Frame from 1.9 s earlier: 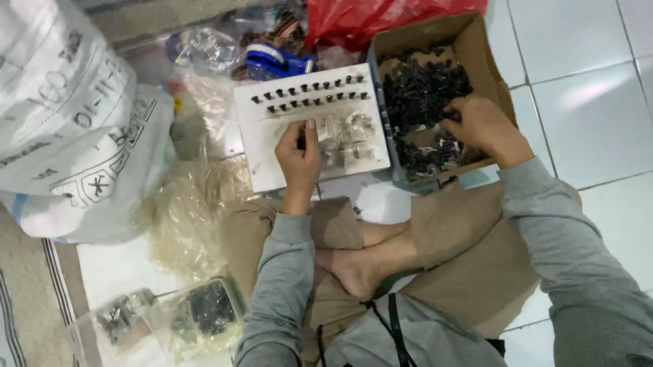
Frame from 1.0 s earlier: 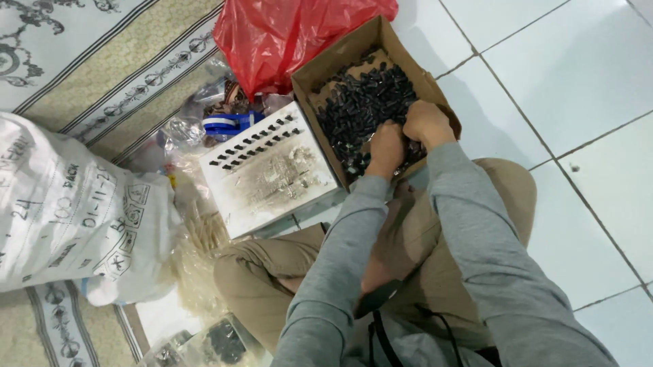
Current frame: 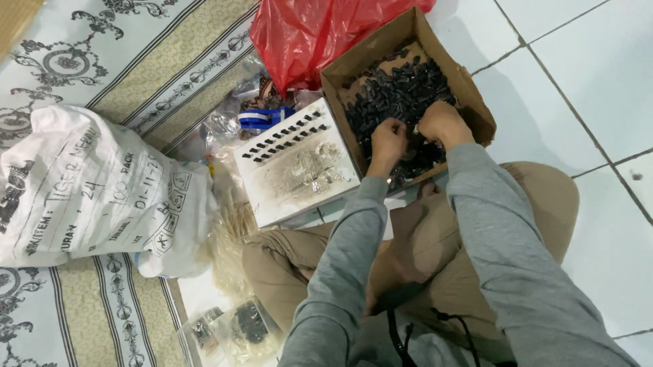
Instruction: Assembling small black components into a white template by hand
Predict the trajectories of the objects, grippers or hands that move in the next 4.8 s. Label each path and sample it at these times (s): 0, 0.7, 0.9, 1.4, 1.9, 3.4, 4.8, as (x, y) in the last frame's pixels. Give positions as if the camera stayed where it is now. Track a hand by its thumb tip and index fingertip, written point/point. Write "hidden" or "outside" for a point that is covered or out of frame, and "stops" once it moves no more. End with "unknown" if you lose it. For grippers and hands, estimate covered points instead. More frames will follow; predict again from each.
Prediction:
left hand: (403, 127)/(404, 125) (379, 145)/(372, 125) (379, 144)/(370, 128) (376, 145)/(372, 133) (386, 139)/(385, 133) (379, 148)/(374, 129) (384, 152)/(373, 124)
right hand: (427, 123)/(433, 127) (404, 126)/(397, 128) (396, 121)/(392, 119) (394, 123)/(395, 124) (395, 116)/(395, 114) (395, 123)/(391, 128) (404, 110)/(400, 109)

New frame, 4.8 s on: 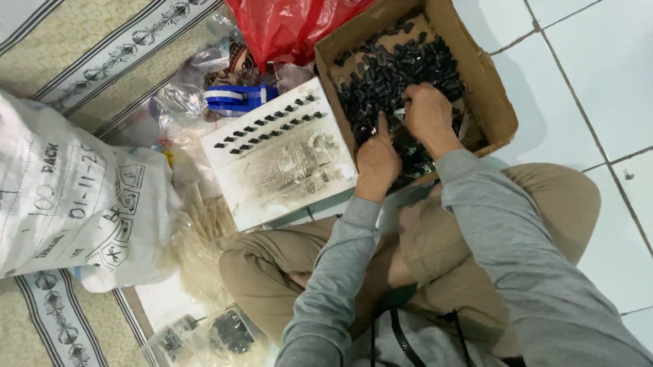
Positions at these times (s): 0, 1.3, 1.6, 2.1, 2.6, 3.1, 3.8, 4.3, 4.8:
small black plastic component: hidden hidden hidden hidden hidden hidden (378, 127) (312, 184) (308, 187)
left hand: (388, 149)/(377, 116) (389, 149)/(384, 144) (390, 148)/(385, 143) (389, 150)/(385, 142) (388, 147)/(384, 140) (387, 147)/(386, 140) (380, 129)/(378, 119) (308, 189)/(307, 178) (307, 186)/(302, 179)
right hand: (413, 101)/(407, 99) (406, 112)/(402, 110) (398, 118)/(398, 113) (393, 119)/(395, 117) (408, 112)/(401, 109) (403, 107)/(405, 114) (391, 106)/(388, 104) (331, 169)/(327, 166) (328, 174)/(326, 173)

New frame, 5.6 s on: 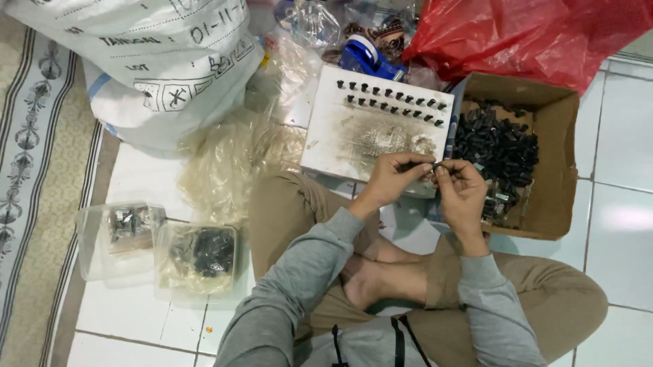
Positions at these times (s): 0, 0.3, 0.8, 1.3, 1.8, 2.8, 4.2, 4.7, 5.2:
small black plastic component: (435, 165) (431, 165) (415, 145) (340, 99) (336, 95) stops
left hand: (428, 165)/(431, 158) (426, 165)/(429, 155) (411, 149)/(412, 141) (329, 114)/(315, 96) (329, 121)/(317, 95) (407, 140)/(399, 158) (502, 159)/(502, 156) (498, 158)/(498, 152) (485, 177)/(484, 175)
right hand: (442, 169)/(443, 165) (436, 168)/(437, 164) (415, 153)/(417, 145) (342, 99)/(338, 92) (335, 95)/(330, 91) (510, 190)/(515, 182) (523, 168)/(520, 164) (506, 162)/(503, 164) (502, 183)/(497, 190)

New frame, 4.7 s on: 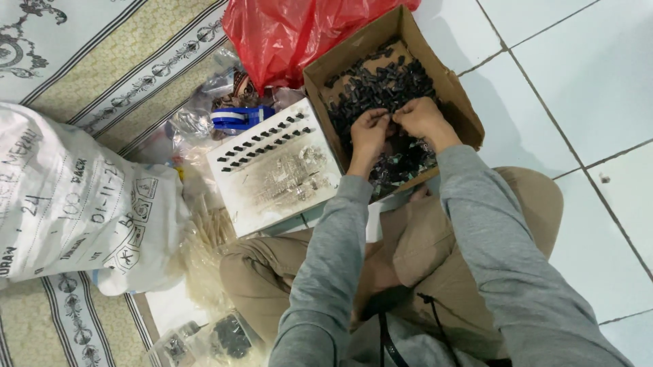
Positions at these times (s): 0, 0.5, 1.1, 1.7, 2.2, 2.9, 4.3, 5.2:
small black plastic component: hidden hidden (320, 177) (319, 168) (316, 174) (311, 166) (309, 142) (309, 142)
left hand: (386, 117)/(385, 110) (394, 137)/(395, 134) (312, 185)/(314, 177) (310, 174)/(312, 166) (308, 179)/(308, 170) (304, 175)/(303, 163) (311, 174)/(306, 156) (377, 147)/(376, 137)
right hand: (395, 115)/(398, 116) (406, 135)/(411, 140) (349, 159)/(347, 161) (317, 169)/(315, 168) (314, 178)/(313, 177) (306, 172)/(304, 167) (302, 148)/(305, 141) (397, 144)/(401, 138)

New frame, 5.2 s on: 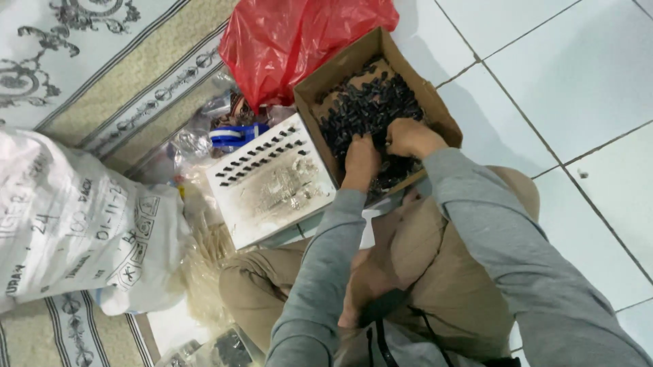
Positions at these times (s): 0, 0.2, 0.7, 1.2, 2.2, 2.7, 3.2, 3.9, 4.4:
left hand: (368, 154)/(367, 145) (367, 148)/(368, 142) (373, 136)/(373, 136) (373, 143)/(375, 143) (302, 183)/(302, 176) (304, 182)/(302, 175) (295, 181)/(296, 174) (300, 182)/(299, 175) (295, 180)/(292, 172)
right hand: (386, 150)/(390, 144) (384, 148)/(388, 151) (384, 132)/(387, 140) (387, 126)/(389, 130) (305, 175)/(304, 175) (302, 179)/(302, 179) (299, 175)/(295, 167) (299, 181)/(296, 178) (296, 179)/(293, 170)

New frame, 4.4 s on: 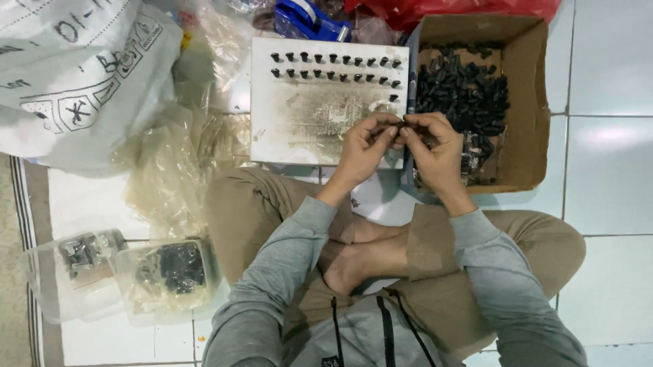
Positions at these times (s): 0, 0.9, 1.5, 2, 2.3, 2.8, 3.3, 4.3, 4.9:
small black plastic component: (401, 123) (379, 100) stops
left hand: (394, 128)/(398, 118) (357, 115)/(358, 92) (369, 126)/(364, 93) (375, 128)/(370, 93) (372, 123)/(367, 94) (380, 123)/(378, 136) (447, 138)/(448, 130) (464, 104)/(471, 91) (458, 95)/(464, 86)
right hand: (404, 129)/(407, 117) (382, 103)/(383, 97) (381, 102)/(380, 90) (379, 101)/(378, 89) (385, 94)/(390, 90) (474, 165)/(486, 148) (483, 136)/(482, 123) (477, 129)/(475, 122) (479, 124)/(480, 113)

